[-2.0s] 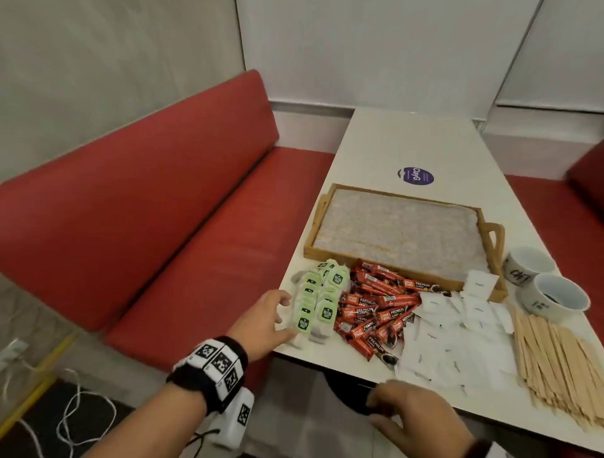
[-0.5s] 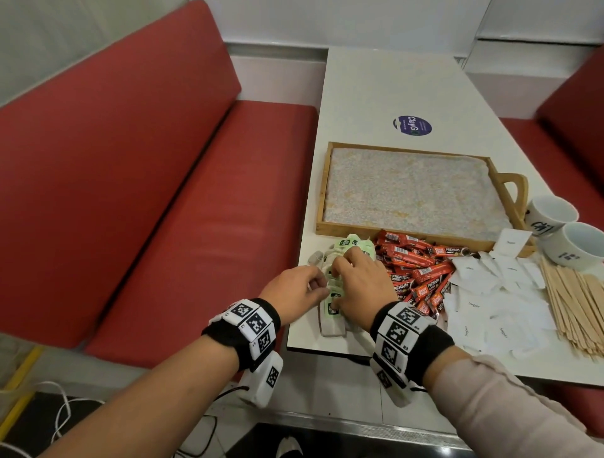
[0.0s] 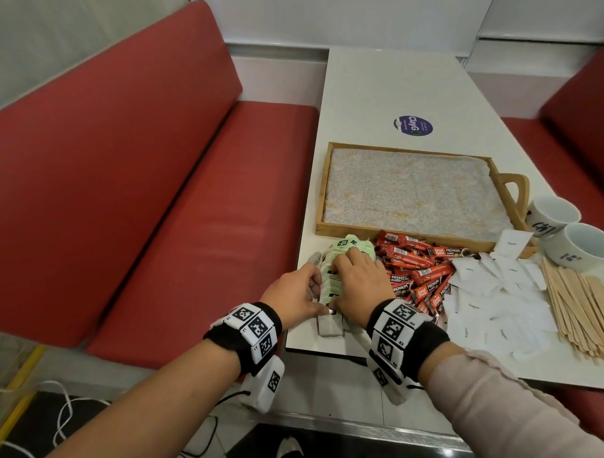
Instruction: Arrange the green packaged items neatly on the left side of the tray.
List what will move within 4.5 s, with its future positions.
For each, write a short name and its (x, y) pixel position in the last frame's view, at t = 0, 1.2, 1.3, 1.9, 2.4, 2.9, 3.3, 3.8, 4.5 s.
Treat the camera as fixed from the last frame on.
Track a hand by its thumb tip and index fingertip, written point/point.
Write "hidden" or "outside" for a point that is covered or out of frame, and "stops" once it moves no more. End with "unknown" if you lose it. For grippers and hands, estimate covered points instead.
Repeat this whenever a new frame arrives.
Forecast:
stack of green tea bags: (328, 277) (343, 254) (347, 246) (380, 246) (355, 210) (326, 158) (330, 129) (321, 127) (330, 125)
green tea bag: hidden hidden hidden hidden (417, 215) (360, 149) (353, 110) (346, 120) (343, 127)
left hand: (332, 312)/(323, 287) (348, 275)/(363, 242) (351, 264)/(365, 240) (391, 252)/(394, 235) (375, 224)/(375, 208) (336, 161)/(345, 159) (338, 128)/(343, 128) (328, 127)/(331, 124) (337, 127)/(339, 123)
right hand: (326, 298)/(332, 265) (345, 249)/(346, 224) (348, 241)/(352, 215) (379, 238)/(401, 242) (382, 200)/(387, 203) (361, 152)/(365, 158) (354, 122)/(357, 124) (348, 133)/(349, 134) (344, 141)/(343, 140)

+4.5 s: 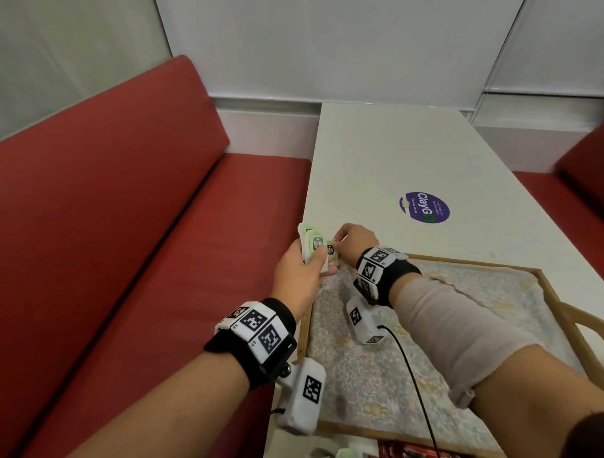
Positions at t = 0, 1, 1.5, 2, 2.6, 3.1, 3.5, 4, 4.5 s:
stack of green tea bags: (312, 244) (303, 255) (299, 241) (290, 240) (294, 245) (294, 247) (291, 248) stops
green tea bag: hidden hidden hidden (330, 240) (324, 262) (325, 264) (323, 271) (323, 271) hidden
green tea bag: hidden hidden hidden hidden hidden hidden hidden (330, 238) (325, 268)
left hand: (322, 245)/(326, 237) (312, 256)/(314, 249) (312, 248)/(316, 235) (297, 241)/(304, 239) (300, 245)/(308, 244) (295, 248)/(305, 246) (299, 249)/(308, 242) (289, 248)/(301, 247) (288, 246)/(298, 248)
right hand: (335, 243)/(334, 242) (355, 249)/(342, 248) (308, 236)/(315, 242) (335, 230)/(342, 233) (331, 262)/(332, 257) (325, 255)/(335, 254) (310, 235)/(311, 249) (334, 242)/(340, 247) (329, 271)/(335, 272)

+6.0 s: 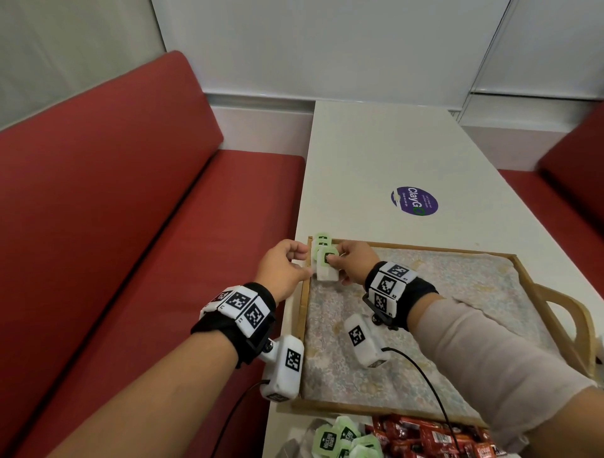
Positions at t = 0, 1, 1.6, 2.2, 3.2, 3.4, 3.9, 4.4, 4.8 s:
stack of green tea bags: hidden hidden outside outside outside outside outside outside (325, 418)
left hand: (312, 268)/(308, 249) (312, 266)/(306, 251) (300, 306)/(298, 294) outside outside outside outside outside (347, 452)/(352, 412)
right hand: (326, 256)/(329, 260) (319, 280)/(320, 272) (319, 315)/(327, 308) outside outside outside outside outside/(333, 440) (321, 428)/(330, 407)

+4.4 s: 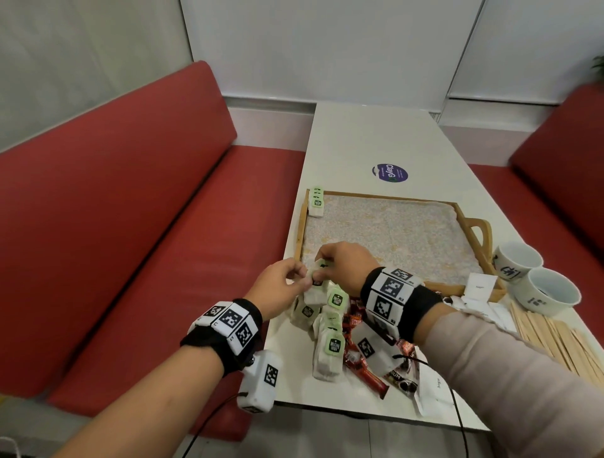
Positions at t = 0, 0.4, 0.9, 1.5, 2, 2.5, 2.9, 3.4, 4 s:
stack of green tea bags: (316, 286) (312, 258) (301, 240) (294, 208) (295, 193) (295, 192) (295, 193) (294, 192) (295, 187)
left hand: (310, 279)/(307, 279) (323, 263)/(327, 247) (314, 247)/(316, 230) (297, 197)/(305, 195) (296, 183)/(301, 183) (297, 182)/(302, 181) (297, 182)/(302, 183) (296, 182)/(301, 181) (298, 187)/(304, 182)
right hand: (309, 276)/(316, 267) (309, 251)/(315, 246) (304, 235)/(315, 238) (319, 203)/(322, 199) (320, 206)/(321, 200) (316, 208)/(321, 202) (312, 209)/(321, 207) (316, 227)/(322, 213) (314, 185)/(318, 195)

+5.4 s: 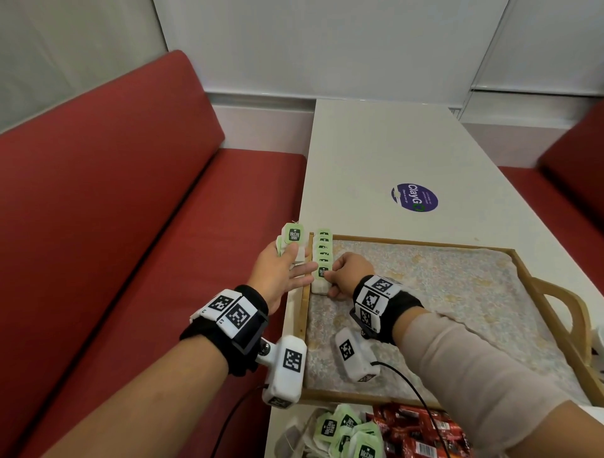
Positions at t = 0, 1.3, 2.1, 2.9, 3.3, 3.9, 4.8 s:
stack of green tea bags: (292, 240) (286, 253) (283, 254) (302, 257) (328, 286) (323, 296) (322, 292)
left hand: (294, 241)/(302, 239) (290, 244)/(301, 247) (284, 249)/(297, 247) (305, 253)/(312, 249) (309, 281)/(313, 265) stops
right hand: (325, 273)/(335, 269) (336, 287)/(336, 280) (317, 284)/(326, 285) (309, 253)/(310, 251) (337, 280)/(340, 278) (331, 289)/(335, 286) (320, 301)/(323, 289)

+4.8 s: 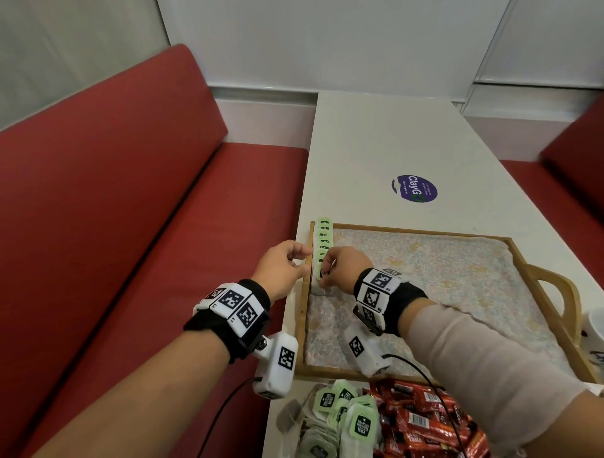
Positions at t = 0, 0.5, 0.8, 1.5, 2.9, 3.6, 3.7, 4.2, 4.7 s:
stack of green tea bags: hidden (316, 449) (316, 449) (316, 437) (310, 303) (293, 262) stops
green tea bag: hidden hidden hidden hidden hidden (335, 285) (329, 288) (322, 290) (320, 290)
left hand: (310, 266)/(313, 252) (299, 301)/(299, 290) (298, 364)/(301, 358) (296, 409)/(303, 393) (325, 304)/(327, 290) (298, 255)/(305, 251) (299, 252)/(306, 248) stops
right hand: (321, 285)/(323, 274) (309, 300)/(321, 299) (303, 392)/(318, 382) (327, 438)/(342, 431) (322, 300)/(331, 300) (343, 276)/(340, 274) (335, 279)/(333, 276) (324, 280)/(328, 273) (318, 280)/(328, 281)

